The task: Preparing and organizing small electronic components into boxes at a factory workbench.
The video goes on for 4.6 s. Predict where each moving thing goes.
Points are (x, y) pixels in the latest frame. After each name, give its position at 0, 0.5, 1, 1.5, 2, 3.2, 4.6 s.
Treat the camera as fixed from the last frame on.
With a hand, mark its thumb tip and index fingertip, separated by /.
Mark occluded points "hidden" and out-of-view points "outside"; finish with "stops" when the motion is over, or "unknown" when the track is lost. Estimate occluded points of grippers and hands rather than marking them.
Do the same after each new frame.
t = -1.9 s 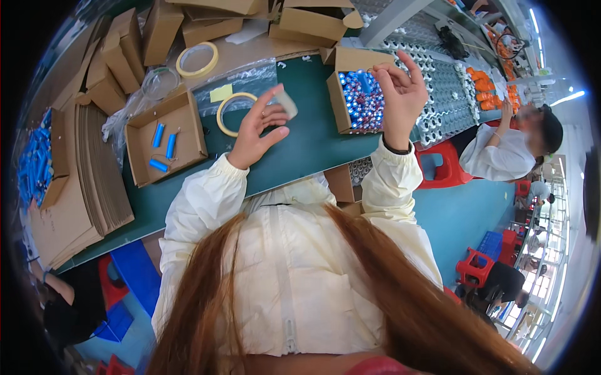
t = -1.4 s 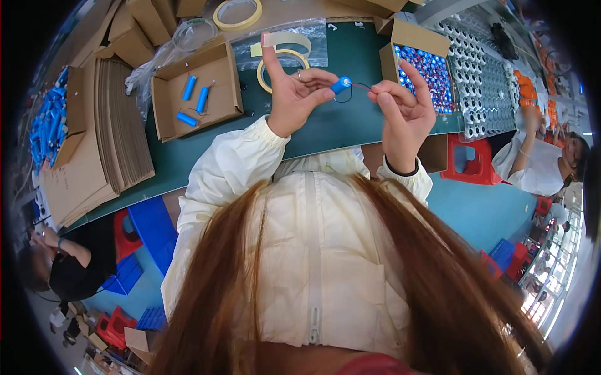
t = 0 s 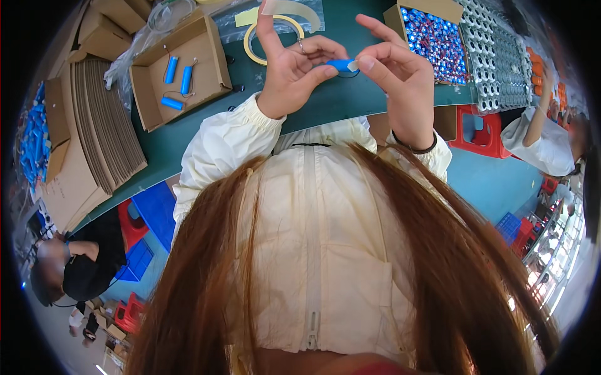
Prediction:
blue cylindrical battery with wires: (341, 66) (340, 69) (336, 64) (329, 63) (191, 58) (158, 95) (158, 95)
strip of beige masking tape: (294, 9) (295, 15) (288, 16) (275, 25) (138, 84) (298, 93) (298, 101)
left hand: (333, 67)/(260, 10) (332, 70)/(271, 8) (331, 68)/(268, 6) (323, 68)/(257, 16) (195, 68)/(128, 74) (298, 100)/(304, 78) (319, 107)/(278, 37)
right hand: (360, 63)/(355, 65) (358, 68)/(342, 51) (364, 63)/(364, 48) (332, 63)/(335, 48) (304, 90)/(294, 77) (314, 91)/(312, 74) (324, 93)/(321, 92)

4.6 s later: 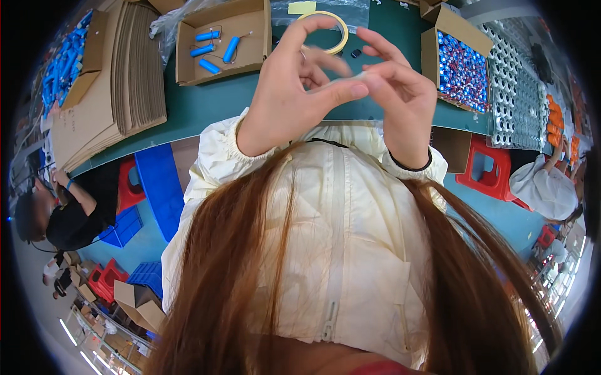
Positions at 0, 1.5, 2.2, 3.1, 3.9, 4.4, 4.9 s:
strip of beige masking tape: (338, 82) (334, 89) (332, 94) (319, 86) (331, 42) (341, 26) (341, 42)
left hand: (356, 92)/(333, 24) (357, 90)/(350, 85) (348, 90)/(343, 91) (343, 88)/(343, 89) (340, 49)/(341, 33) (348, 35)/(349, 18) (350, 49)/(352, 31)
right hand: (363, 80)/(360, 79) (365, 80)/(369, 75) (376, 72)/(379, 65) (368, 91)/(370, 86) (470, 75)/(492, 62) (445, 46)/(457, 22) (442, 39)/(448, 18)

